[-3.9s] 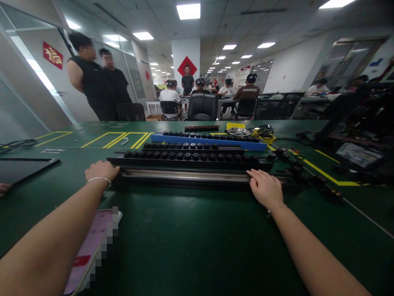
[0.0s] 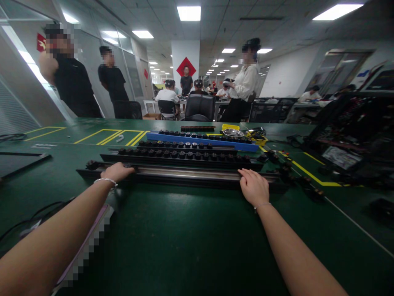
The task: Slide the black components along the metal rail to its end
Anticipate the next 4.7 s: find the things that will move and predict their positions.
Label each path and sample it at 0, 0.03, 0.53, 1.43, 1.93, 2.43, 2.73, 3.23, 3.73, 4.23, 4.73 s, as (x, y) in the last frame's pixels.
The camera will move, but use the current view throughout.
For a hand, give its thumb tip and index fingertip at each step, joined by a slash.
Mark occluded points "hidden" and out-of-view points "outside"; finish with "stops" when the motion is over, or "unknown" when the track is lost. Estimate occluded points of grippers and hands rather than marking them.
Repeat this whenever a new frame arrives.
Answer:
small black roller component: hidden hidden (132, 166) (138, 167) (140, 167) (143, 167) (145, 167) (148, 167) (149, 169) (150, 169) (152, 169)

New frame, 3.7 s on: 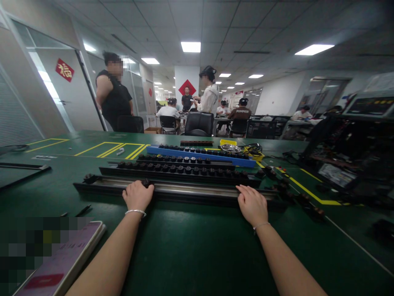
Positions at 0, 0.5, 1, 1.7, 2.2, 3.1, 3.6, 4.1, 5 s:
small black roller component: (147, 183) (148, 184) (150, 184) (152, 184) (154, 184) (156, 184) stops
left hand: (151, 185)/(142, 185) (152, 185)/(144, 184) (153, 185)/(146, 185) (156, 186)/(149, 185) (157, 186)/(150, 186) (161, 186)/(154, 186) stops

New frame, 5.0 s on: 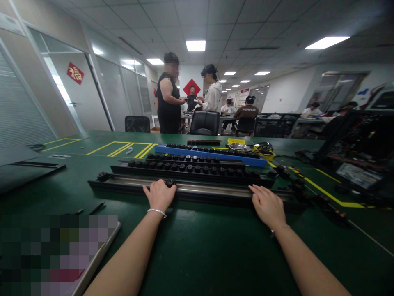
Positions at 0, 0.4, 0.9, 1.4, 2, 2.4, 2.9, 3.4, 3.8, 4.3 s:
small black roller component: (169, 183) (170, 183) (172, 184) (173, 183) (174, 184) (176, 184) (178, 185) (181, 185) (183, 186) (186, 187)
left hand: (173, 185)/(166, 185) (174, 184)/(167, 185) (176, 184)/(169, 185) (177, 184)/(170, 186) (179, 185)/(172, 186) (181, 185)/(174, 186) (182, 185)/(176, 186) (184, 186)/(178, 187) (185, 186)/(180, 186) (187, 188)/(182, 187)

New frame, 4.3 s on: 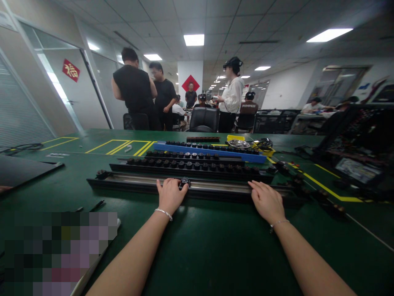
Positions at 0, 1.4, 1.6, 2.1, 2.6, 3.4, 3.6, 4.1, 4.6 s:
small black roller component: (185, 183) (192, 183) (193, 183) (194, 184) (196, 184) (199, 183) (200, 184) stops
left hand: (186, 184)/(182, 184) (190, 186)/(187, 185) (190, 187)/(189, 185) (191, 188)/(190, 185) (193, 189)/(192, 186) (196, 191)/(195, 185) stops

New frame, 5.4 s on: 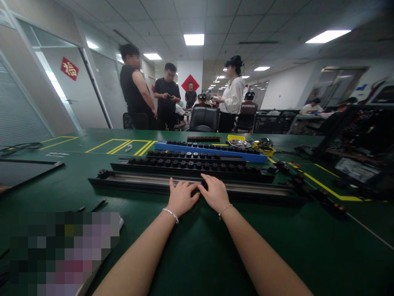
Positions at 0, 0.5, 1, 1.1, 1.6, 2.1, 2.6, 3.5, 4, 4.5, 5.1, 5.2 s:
small black roller component: (204, 183) (204, 184) (205, 184) (206, 184) (210, 183) (212, 183) (216, 183) (222, 184) (226, 184) (230, 184) (236, 185) (239, 185)
right hand: (201, 185)/(201, 175) (203, 184)/(200, 178) (206, 183)/(201, 179) (207, 183)/(202, 179) (211, 183)/(206, 180) (213, 184)/(208, 180) (217, 184)/(213, 180) (220, 184)/(221, 178) (225, 185)/(225, 178) (229, 185)/(230, 178) (233, 186)/(235, 179) (235, 186)/(238, 181)

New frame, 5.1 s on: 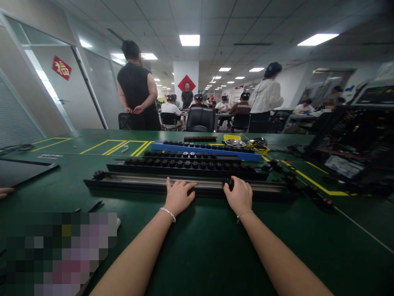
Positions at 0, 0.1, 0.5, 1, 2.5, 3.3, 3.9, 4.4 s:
small black roller component: (231, 183) (235, 183) (236, 184) (239, 185) (247, 186) (257, 185) stops
right hand: (229, 184)/(231, 178) (231, 184)/(233, 179) (231, 185)/(233, 181) (235, 184)/(238, 180) (243, 185)/(246, 181) (254, 185)/(256, 183) stops

